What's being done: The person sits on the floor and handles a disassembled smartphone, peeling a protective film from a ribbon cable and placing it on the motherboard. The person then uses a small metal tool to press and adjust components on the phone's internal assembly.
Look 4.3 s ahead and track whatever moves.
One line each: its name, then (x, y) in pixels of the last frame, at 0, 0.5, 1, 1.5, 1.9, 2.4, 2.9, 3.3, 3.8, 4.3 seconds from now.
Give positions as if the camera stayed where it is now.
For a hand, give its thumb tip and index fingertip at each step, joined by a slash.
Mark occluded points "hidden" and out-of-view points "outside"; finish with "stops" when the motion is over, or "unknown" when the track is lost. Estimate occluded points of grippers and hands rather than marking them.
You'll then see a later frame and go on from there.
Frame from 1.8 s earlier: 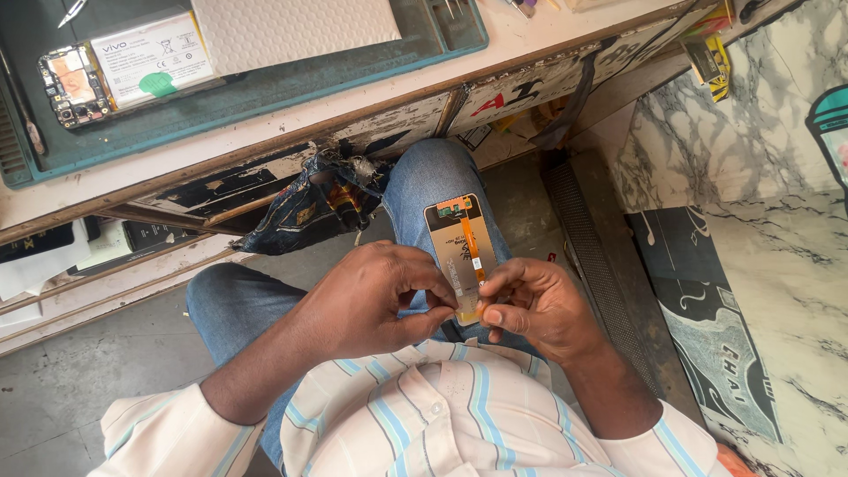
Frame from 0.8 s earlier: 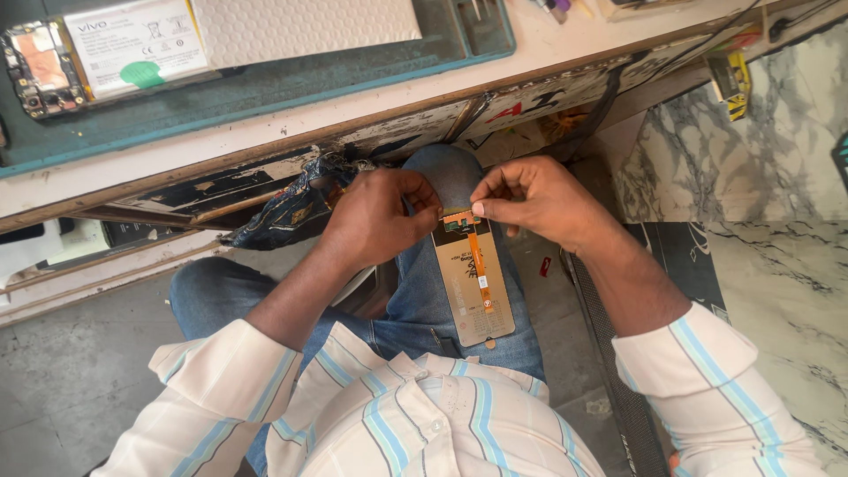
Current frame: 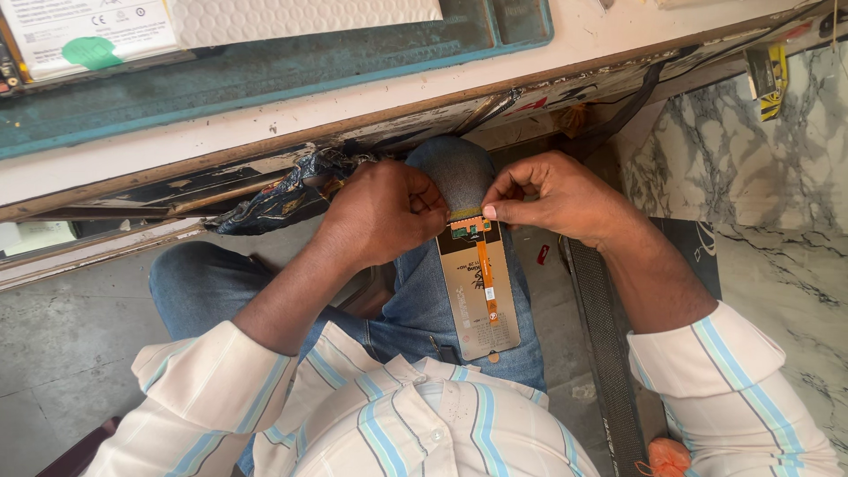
phone display panel with orange ribbon cable: (478, 288) (484, 296) (504, 318) stops
small strip of amber tape: (465, 215) (477, 227) (510, 266) (510, 269) (509, 268) (510, 267) (516, 267) stops
left hand: (438, 217)/(431, 214) (452, 234)/(450, 230) (481, 268)/(477, 263) (479, 276)/(471, 271) (481, 277)/(472, 271) (480, 273)/(474, 269) (481, 270)/(476, 271) (482, 276)/(477, 272) (478, 277)/(475, 274) (483, 268)/(481, 267)
right hand: (489, 214)/(486, 211) (499, 222)/(498, 222) (543, 275)/(536, 266) (542, 277)/(539, 271) (538, 279)/(539, 273) (542, 275)/(541, 269) (549, 277)/(542, 268) (549, 280)/(541, 268) (544, 272)/(544, 271) (549, 277)/(546, 274)

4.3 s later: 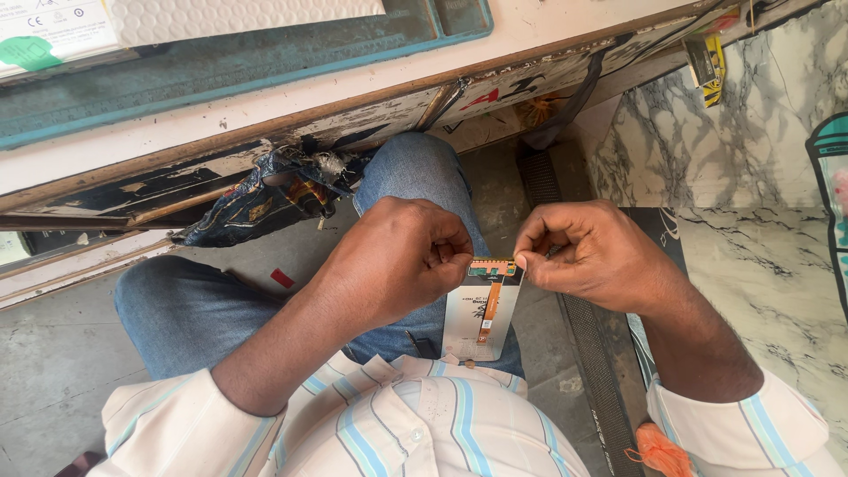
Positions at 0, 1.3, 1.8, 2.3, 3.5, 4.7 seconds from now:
left hand: (457, 259)/(456, 258) (460, 263)/(457, 260) (460, 260)/(459, 257) (459, 247)/(467, 249) (472, 264)/(469, 258) (489, 245)/(459, 258)
right hand: (523, 264)/(521, 261) (517, 260)/(514, 256) (520, 260)/(516, 258) (518, 259)/(515, 255) (522, 260)/(515, 255) (512, 275)/(504, 261)

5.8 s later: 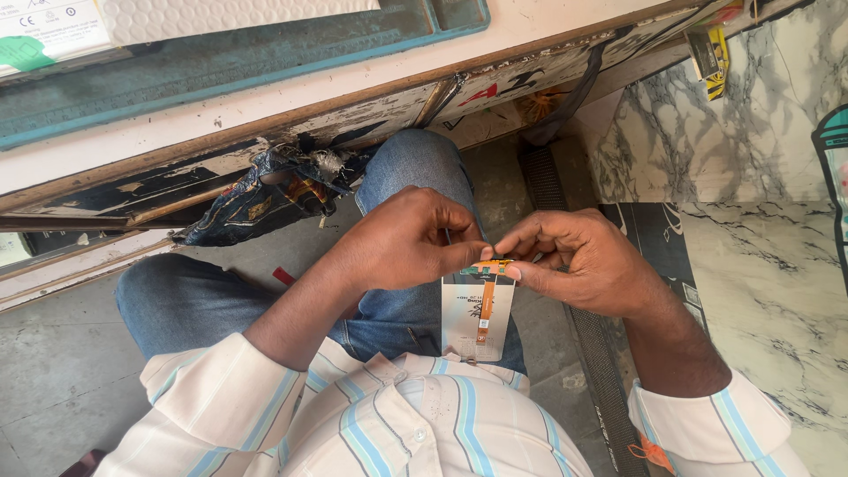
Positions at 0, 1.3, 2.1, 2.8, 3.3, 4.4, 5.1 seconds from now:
phone display panel with orange ribbon cable: (476, 310) (478, 310) (477, 309) (480, 309) (478, 309) (487, 261) (488, 258)
small strip of amber tape: (494, 262) (499, 263) (502, 260) (495, 258) (488, 259) (497, 231) (504, 253)
left hand: (483, 257)/(473, 258) (488, 263)/(473, 259) (491, 262)/(474, 258) (487, 261)/(480, 259) (468, 266)/(472, 261) (482, 250)/(490, 244) (482, 268)/(504, 240)
right hand: (513, 273)/(501, 254) (514, 264)/(514, 261) (521, 250)/(507, 243) (506, 266)/(505, 258) (507, 265)/(501, 258) (528, 242)/(531, 222) (507, 268)/(531, 262)

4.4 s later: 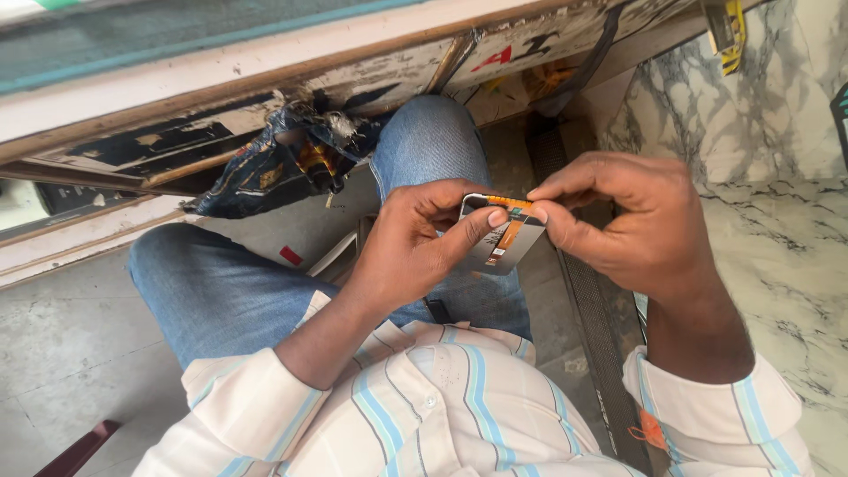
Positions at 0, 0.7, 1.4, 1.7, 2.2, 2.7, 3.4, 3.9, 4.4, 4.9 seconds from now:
phone display panel with orange ribbon cable: (500, 233) (504, 227) (498, 230) (492, 233) (500, 221) (499, 218) (490, 227) (478, 245) (483, 235) (445, 250)
small strip of amber tape: (510, 203) (519, 222) hidden hidden hidden hidden (497, 209) (496, 200) (501, 204) (468, 195)
left hand: (494, 222)/(502, 216) (496, 238)/(519, 209) (501, 243)/(515, 214) (495, 240)/(512, 210) (494, 238)/(509, 208) (496, 236)/(506, 212) (486, 226)/(494, 204) (478, 218)/(486, 208) (484, 222)/(491, 204) (452, 214)/(456, 205)
right hand: (542, 213)/(546, 193) (522, 237)/(547, 229) (520, 237)/(532, 225) (508, 245)/(517, 231) (535, 226)/(537, 219) (545, 222)/(547, 211) (532, 218)/(527, 199) (534, 214)/(525, 199) (524, 212)/(522, 200) (482, 212)/(479, 199)

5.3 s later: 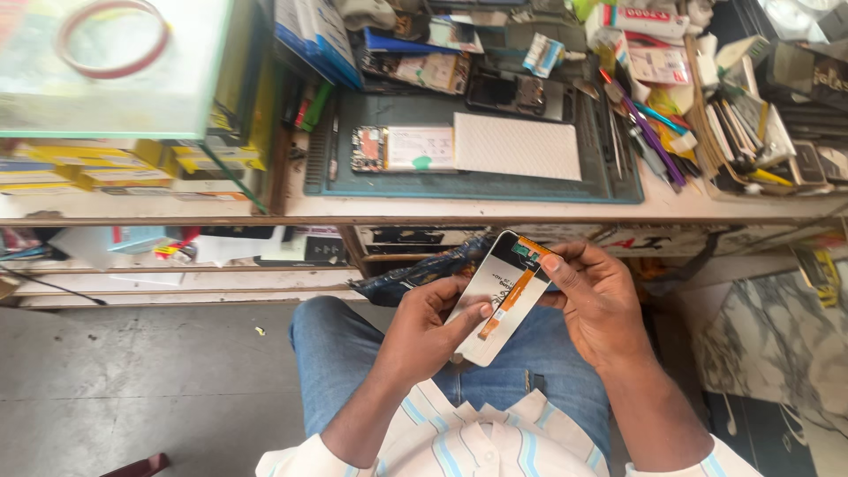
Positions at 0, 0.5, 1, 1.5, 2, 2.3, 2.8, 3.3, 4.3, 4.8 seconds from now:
phone display panel with orange ribbon cable: (501, 297) (480, 293) (512, 124) (500, 127) (488, 92) outside outside outside stops
white bubble wrap sleeve: (517, 146) (517, 146) (517, 146) (487, 152) (483, 116) outside outside (46, 2) stops
reddish tape roll: (113, 36) (113, 36) (113, 36) (113, 36) (113, 36) (113, 36) (9, 62) outside outside outside
white vivo phone battery: (419, 147) (419, 147) (419, 147) (419, 147) (419, 147) (419, 147) (419, 147) (419, 147) (419, 147) (398, 155)
left hand: (491, 308)/(490, 299) (486, 287)/(487, 271) (412, 195)/(414, 183) (403, 259)/(409, 245) (258, 181)/(251, 164) (145, 91)/(97, 61) (72, 112)/(54, 90) (42, 130)/(22, 109) (378, 204)/(351, 170) (386, 187)/(338, 136)
right hand: (554, 265)/(548, 259) (517, 318)/(483, 252) (525, 173)/(524, 120) (518, 177)/(516, 127) (513, 151)/(511, 104) (380, 36)/outside (116, 47)/outside (416, 135)/(410, 113) (406, 173)/(417, 150) (419, 163)/(420, 133)

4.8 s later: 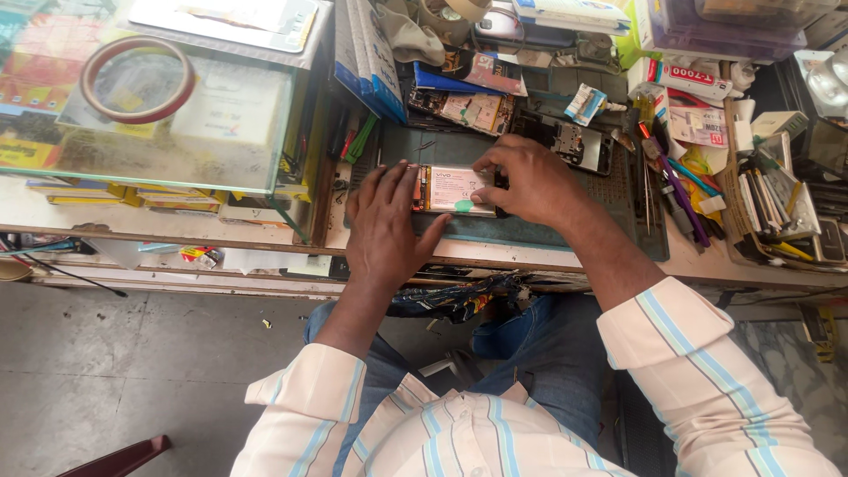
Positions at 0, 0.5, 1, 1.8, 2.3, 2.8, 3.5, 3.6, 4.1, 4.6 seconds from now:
white vivo phone battery: (460, 189) (462, 190) (471, 168) (391, 41) (220, 125) (214, 134) stops
clear plastic film tab: hidden hidden hidden (456, 174) (452, 173) (449, 173) (446, 184) (446, 184) (437, 185) (434, 186)
right hand: (477, 199)/(482, 171) (484, 221)/(484, 168) (486, 174)/(496, 154) (418, 45)/(416, 13) (223, 112)/(234, 74) (470, 177)/(477, 173) (474, 201)/(478, 189) (476, 206)/(477, 194) (446, 197)/(451, 180) (443, 195)/(449, 187)

